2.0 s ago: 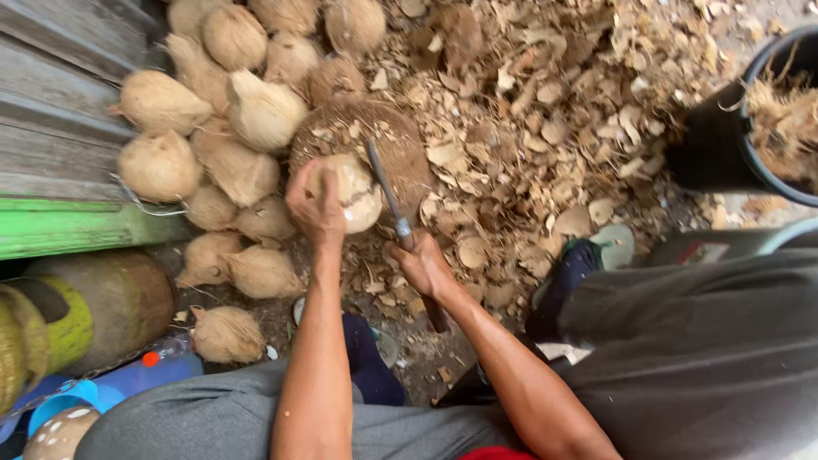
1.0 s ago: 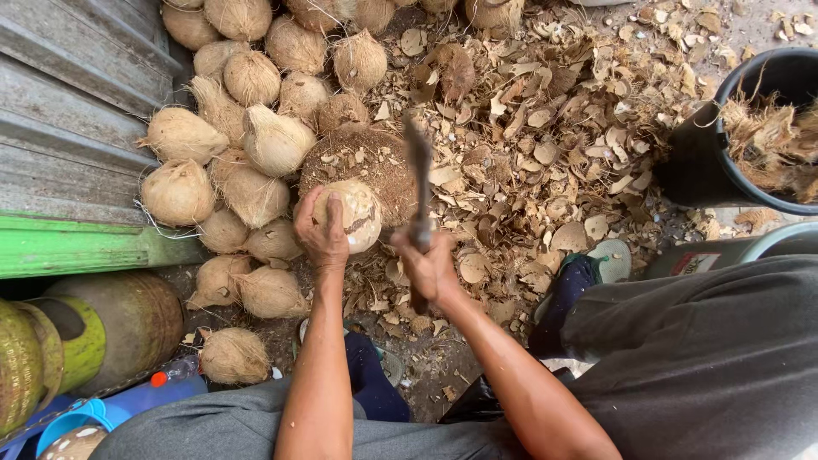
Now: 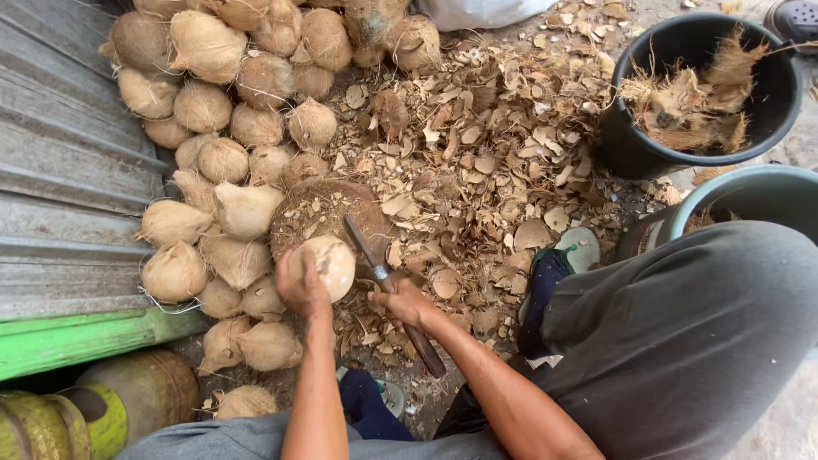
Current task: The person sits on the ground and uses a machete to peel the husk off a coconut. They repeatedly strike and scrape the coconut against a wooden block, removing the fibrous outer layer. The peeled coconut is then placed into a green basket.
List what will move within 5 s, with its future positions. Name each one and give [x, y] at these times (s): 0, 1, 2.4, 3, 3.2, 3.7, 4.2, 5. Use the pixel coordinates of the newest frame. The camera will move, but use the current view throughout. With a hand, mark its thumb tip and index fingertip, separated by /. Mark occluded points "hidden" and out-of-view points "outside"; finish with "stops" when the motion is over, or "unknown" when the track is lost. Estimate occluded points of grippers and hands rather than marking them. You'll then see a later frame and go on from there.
pale partly shelled coconut: [321, 268] [305, 288] [317, 259] [330, 249] [328, 249] [333, 246] [331, 248] [317, 280]
machete with wooden handle: [386, 282] [421, 221] [390, 285] [393, 250] [384, 265] [392, 253] [387, 252] [385, 300]
left hand: [307, 251]/[296, 254] [276, 276]/[278, 274] [288, 237]/[299, 238] [311, 217]/[314, 229] [308, 212]/[314, 221] [311, 220]/[319, 241] [316, 215]/[318, 220] [294, 246]/[292, 240]
right hand: [369, 296]/[382, 306] [402, 239]/[410, 242] [379, 299]/[390, 308] [375, 260]/[383, 274] [369, 269]/[383, 282] [377, 267]/[386, 284] [377, 265]/[388, 279] [375, 307]/[385, 310]

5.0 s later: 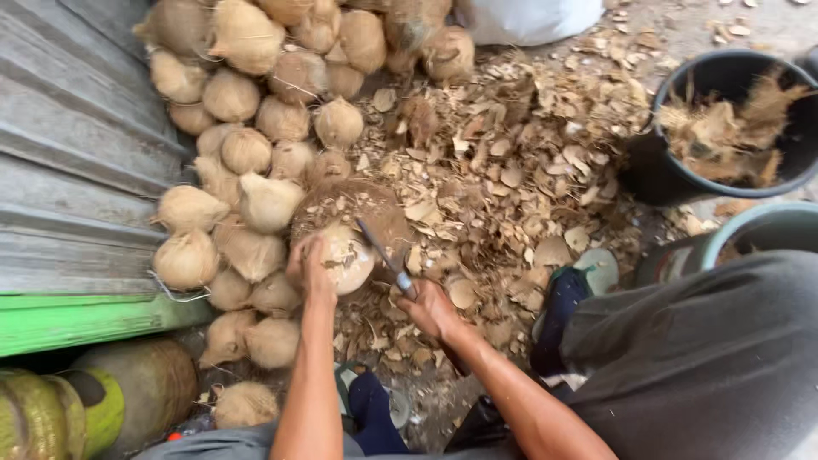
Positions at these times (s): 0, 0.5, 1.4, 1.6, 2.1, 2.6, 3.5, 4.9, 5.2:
pale partly shelled coconut: [339, 258] [345, 242] [334, 242] [337, 242] [340, 238] [338, 253] [335, 245] [332, 247] [333, 239]
machete with wooden handle: [405, 285] [404, 265] [403, 259] [399, 263] [395, 261] [408, 274] [394, 268] [392, 266] [398, 270]
left hand: [319, 220]/[315, 214] [321, 215]/[328, 220] [312, 211]/[318, 219] [313, 207]/[309, 220] [317, 206]/[324, 220] [312, 224]/[321, 233] [318, 214]/[321, 225] [319, 218]/[318, 231] [324, 205]/[321, 214]
right hand: [395, 291]/[404, 295] [391, 268]/[398, 283] [386, 262]/[396, 279] [384, 264]/[396, 280] [378, 271]/[389, 283] [394, 282]/[402, 290] [383, 269]/[391, 285] [379, 278]/[376, 277] [381, 273]/[379, 284]

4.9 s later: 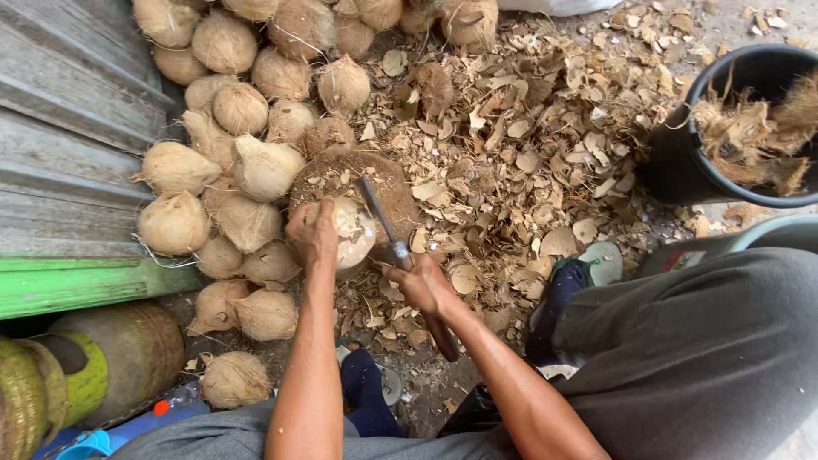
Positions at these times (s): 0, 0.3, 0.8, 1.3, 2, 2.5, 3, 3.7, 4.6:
pale partly shelled coconut: [340, 233] [343, 225] [348, 242] [351, 242] [355, 243] [361, 239] [363, 245] [341, 217] [346, 206]
machete with wooden handle: [403, 258] [408, 263] [431, 259] [403, 269] [420, 274] [420, 270] [438, 266] [415, 260] [406, 242]
left hand: [328, 201]/[325, 214] [336, 188]/[331, 197] [343, 217]/[329, 214] [331, 212]/[334, 223] [354, 222]/[338, 219] [362, 213]/[344, 206] [377, 227]/[326, 214] [352, 211]/[310, 196] [331, 173]/[324, 183]
right hand: [388, 270]/[385, 269] [391, 265]/[387, 276] [410, 262]/[423, 271] [400, 280]/[406, 286] [407, 279]/[417, 285] [413, 272]/[420, 282] [415, 275]/[425, 283] [402, 268]/[409, 267] [397, 251]/[398, 255]

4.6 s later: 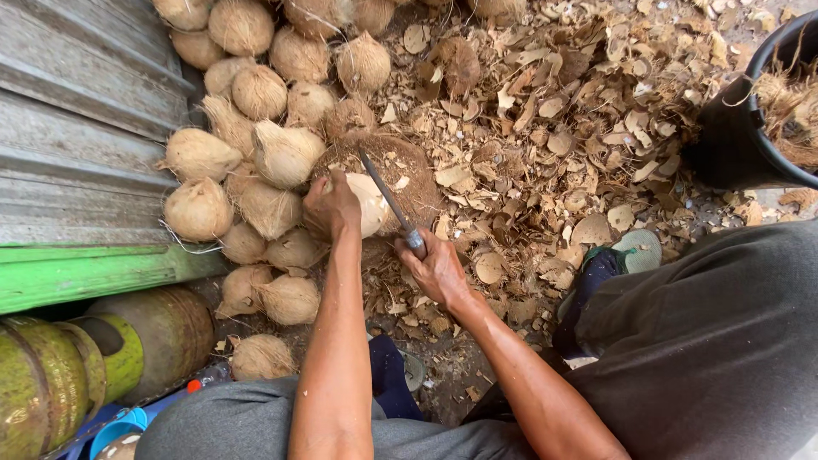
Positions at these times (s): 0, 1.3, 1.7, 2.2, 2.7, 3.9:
pale partly shelled coconut: [354, 204] [355, 234] [354, 238] [355, 240] [344, 243] [93, 454]
machete with wooden handle: [414, 239] [430, 259] [406, 278] [415, 272] [405, 267] [510, 176]
left hand: [338, 172]/[331, 182] [342, 207]/[328, 209] [323, 214]/[328, 217] [333, 216]/[326, 224] [331, 218]/[323, 221] outside/[52, 448]
right hand: [405, 248]/[407, 252] [422, 262]/[425, 263] [411, 280]/[415, 287] [410, 284]/[423, 294] [406, 277]/[415, 287] [489, 177]/[501, 192]

